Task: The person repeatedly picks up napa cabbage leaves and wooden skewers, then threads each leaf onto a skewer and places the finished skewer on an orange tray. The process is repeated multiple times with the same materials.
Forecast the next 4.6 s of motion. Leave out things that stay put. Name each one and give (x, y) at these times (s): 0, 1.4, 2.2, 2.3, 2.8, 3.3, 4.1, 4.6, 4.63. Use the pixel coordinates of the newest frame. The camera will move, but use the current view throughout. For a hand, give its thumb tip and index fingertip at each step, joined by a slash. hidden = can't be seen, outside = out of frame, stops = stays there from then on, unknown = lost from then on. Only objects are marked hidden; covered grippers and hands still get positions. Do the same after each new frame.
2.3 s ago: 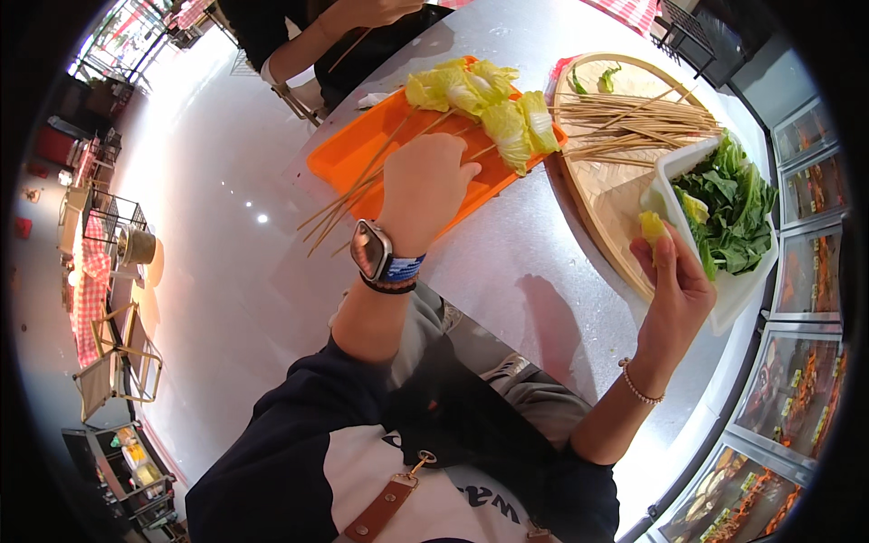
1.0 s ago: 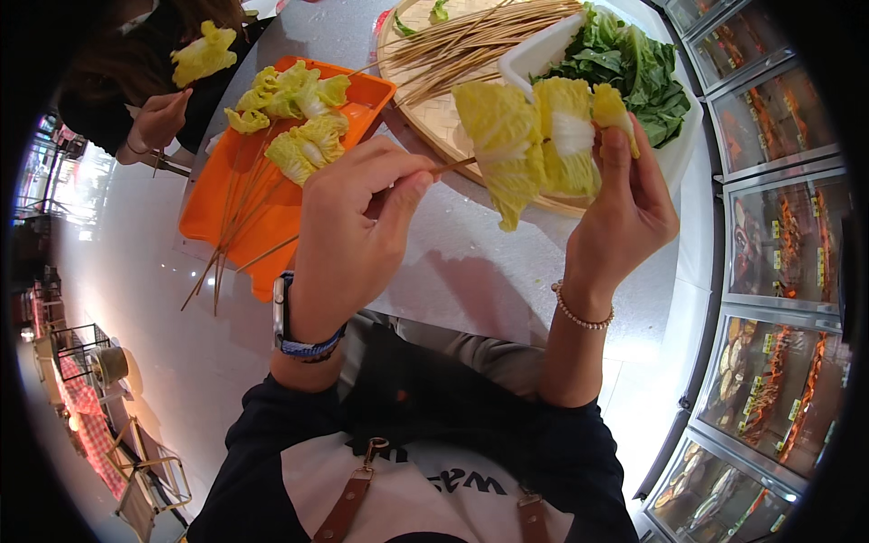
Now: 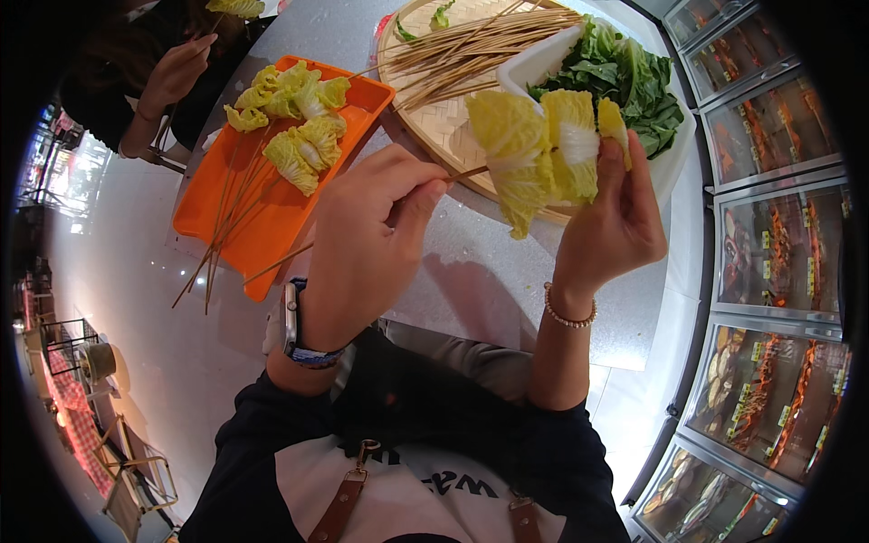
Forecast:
wooden skewer with cabbage leaves: (519, 155) (521, 157) (497, 156) (495, 158) (498, 158) (509, 160) (325, 102) (368, 91) (370, 99)
small yellow cabbage leaf: (612, 128) (585, 131) (566, 134) (566, 133) (563, 136) (576, 139) (359, 60) (389, 67) (389, 79)
left hand: (437, 183)/(436, 183) (462, 185)/(457, 180) (453, 183)/(455, 174) (452, 184)/(454, 177) (451, 181)/(452, 173) (453, 182)/(456, 175) (306, 133)/(310, 127) (331, 129)/(338, 133) (332, 132)/(337, 137)
right hand: (609, 146)/(632, 129) (572, 139)/(558, 120) (555, 146)/(542, 119) (571, 145)/(550, 119) (587, 146)/(557, 119) (606, 143)/(577, 123) (622, 146)/(600, 110) (628, 159)/(607, 123) (628, 159)/(607, 123)

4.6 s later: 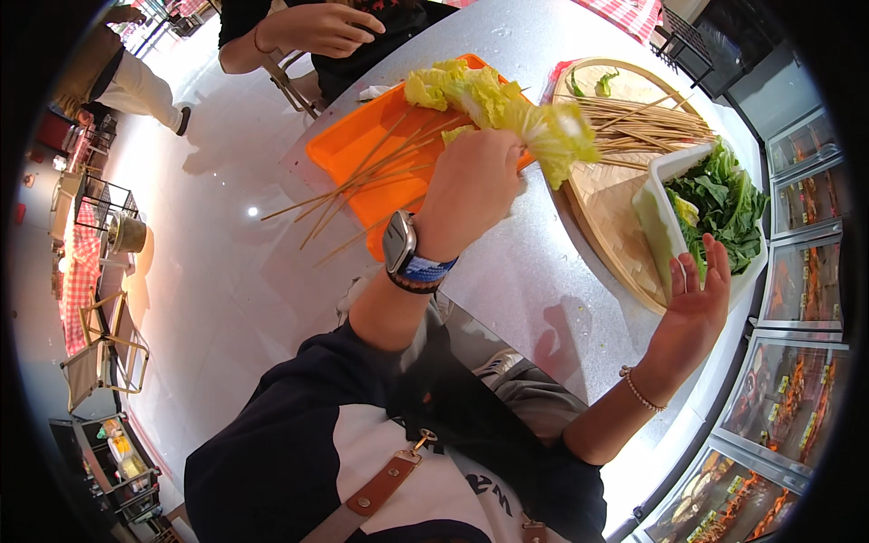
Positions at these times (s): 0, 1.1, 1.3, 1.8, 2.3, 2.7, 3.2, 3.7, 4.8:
wooden skewer with cabbage leaves: (551, 137) (538, 139) (539, 135) (526, 139) (526, 139) (526, 139) (526, 139) (526, 139) (544, 103)
wooden skewer with cabbage leaves: (485, 95) (485, 95) (485, 95) (485, 95) (490, 99) (501, 77) (501, 73) (501, 98) (498, 96)
small yellow cabbage leaf: (576, 130) (557, 125) (556, 122) (548, 120) (548, 120) (548, 120) (548, 120) (548, 120) (564, 70)
left hand: (512, 148)/(509, 153) (509, 164)/(510, 165) (510, 166)/(511, 164) (379, 134)/(371, 121) (408, 132)/(405, 133) (401, 114)/(404, 104) (408, 116)/(411, 113) (405, 139)/(411, 130) (437, 131)/(439, 133)
right hand: (718, 274)/(712, 240) (708, 260)/(698, 233) (707, 261)/(698, 233) (709, 269)/(695, 245) (698, 258)/(683, 236) (696, 263)/(684, 238) (695, 264)/(681, 239) (530, 209)/(518, 185) (510, 157)/(488, 129)

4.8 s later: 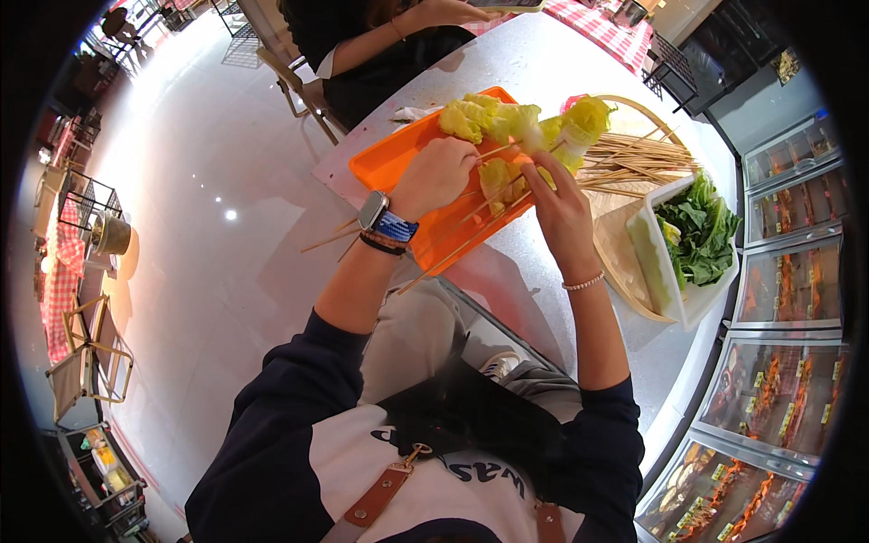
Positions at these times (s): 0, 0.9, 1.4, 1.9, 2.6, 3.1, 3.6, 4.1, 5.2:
wooden skewer with cabbage leaves: (568, 144) (558, 142) (554, 156) (554, 169) stops
wooden skewer with cabbage leaves: (521, 129) (488, 77) (504, 84) (669, 235) (653, 257) (650, 255) (671, 261) (670, 257) (647, 258)
small yellow cabbage leaf: (588, 118) (557, 116) (563, 137) (568, 157) stops
left hand: (473, 158)/(471, 159) (404, 135)/(410, 130) (391, 149)/(400, 142) (594, 259)/(589, 224) (664, 287)/(640, 262) (647, 283)/(632, 261) (620, 260)/(620, 252) (614, 275)/(606, 270) (632, 288)/(630, 247)
right hand: (539, 189)/(526, 165) (517, 181)/(506, 167) (523, 174)/(517, 162) (673, 265)/(686, 223) (679, 289)/(675, 256) (683, 271)/(669, 246) (687, 277)/(681, 255) (678, 272)/(668, 254) (650, 272)/(650, 254)

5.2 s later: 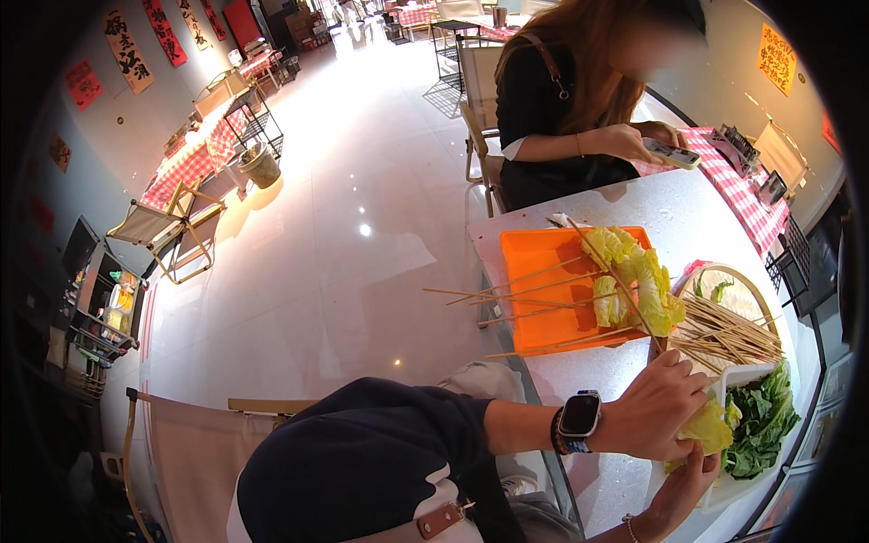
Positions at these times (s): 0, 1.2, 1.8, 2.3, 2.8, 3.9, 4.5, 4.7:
wooden skewer with cabbage leaves: (703, 429) (710, 436) (716, 421) (721, 426) (717, 427) (722, 412) (726, 421) (721, 411)
left hand: (680, 443)/(694, 402) (678, 456)/(694, 424) (689, 446)/(692, 412) (690, 429)/(703, 415) (687, 415)/(700, 413) (697, 399)/(704, 389) (693, 413)/(702, 407) (692, 402)/(701, 395)
right hand: (701, 441)/(707, 426) (698, 449)/(715, 424) (695, 440)/(723, 416) (705, 441)/(728, 423) (716, 443)/(725, 426) (685, 423)/(718, 426) (694, 428)/(717, 425) (686, 423)/(713, 411)

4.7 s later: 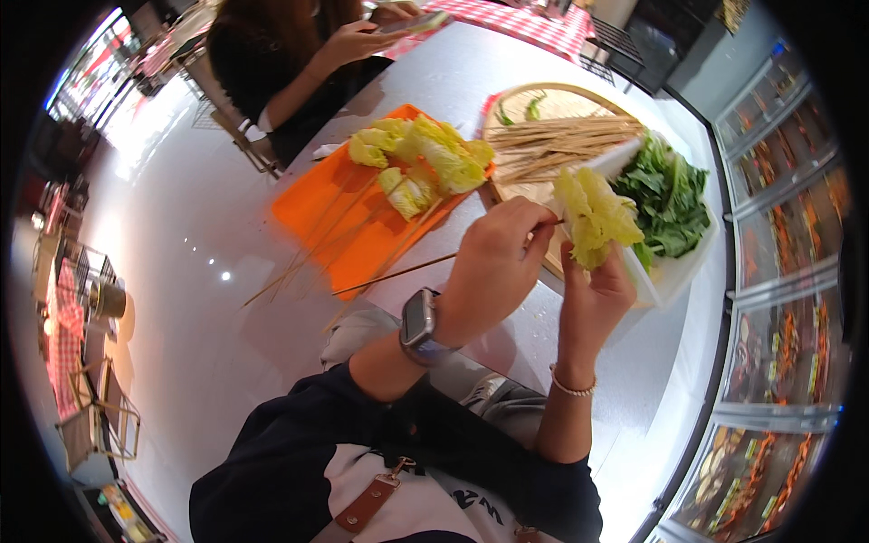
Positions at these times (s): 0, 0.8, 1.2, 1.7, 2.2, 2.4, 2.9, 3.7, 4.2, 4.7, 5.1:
wooden skewer with cabbage leaves: (592, 216) (578, 242) (584, 248) (582, 244) (575, 258) (563, 253) (562, 258) (557, 262) (557, 258) (565, 230) (567, 227)
small yellow cabbage leaf: hidden (622, 205) (622, 205) (622, 205) (622, 205) (622, 205) (622, 205) (621, 209) (637, 187) (648, 187) (627, 196)
left hand: (546, 228)/(552, 216) (538, 240)/(548, 230) (543, 251)/(555, 240) (538, 255)/(543, 244) (538, 257)/(543, 247) (520, 251)/(520, 242) (516, 258)/(519, 249) (511, 252)/(512, 247) (509, 250)/(512, 244) (516, 232)/(518, 222) (524, 234)/(529, 222)
right hand: (561, 250)/(584, 221) (601, 263)/(611, 217) (589, 263)/(623, 212) (585, 273)/(633, 208) (567, 285)/(610, 211) (611, 281)/(662, 220) (623, 197)/(616, 181) (630, 216)/(622, 206) (639, 200)/(641, 191) (644, 204)/(638, 195) (623, 225)/(630, 209)

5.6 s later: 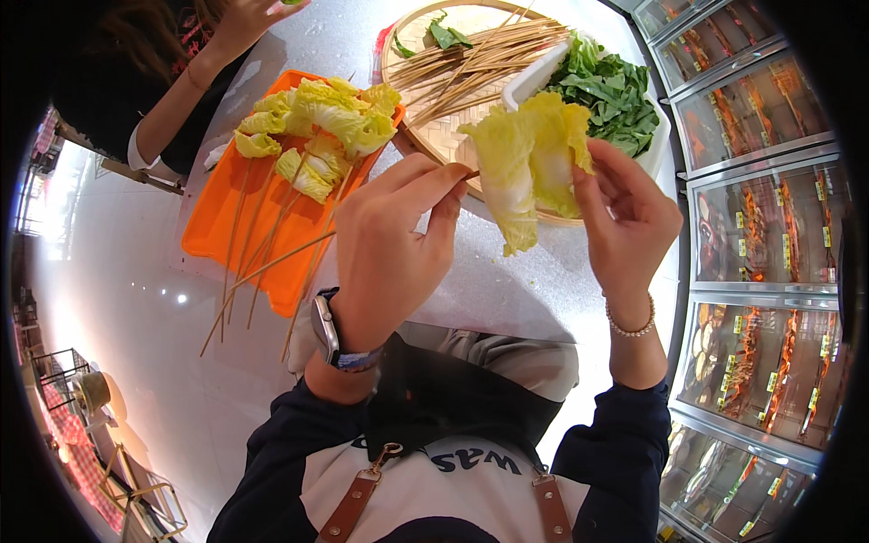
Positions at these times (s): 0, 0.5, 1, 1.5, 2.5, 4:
wooden skewer with cabbage leaves: (512, 170) (510, 161) (512, 159) (510, 156) (511, 157) (519, 140)
small yellow cabbage leaf: (576, 134) (560, 126) (569, 124) (578, 114) (577, 128) (521, 107)
right hand: (575, 172)/(585, 136) (573, 172)/(574, 133) (590, 126)/(561, 103) (595, 139)/(583, 109) (602, 133)/(612, 118) (649, 172)/(637, 132)

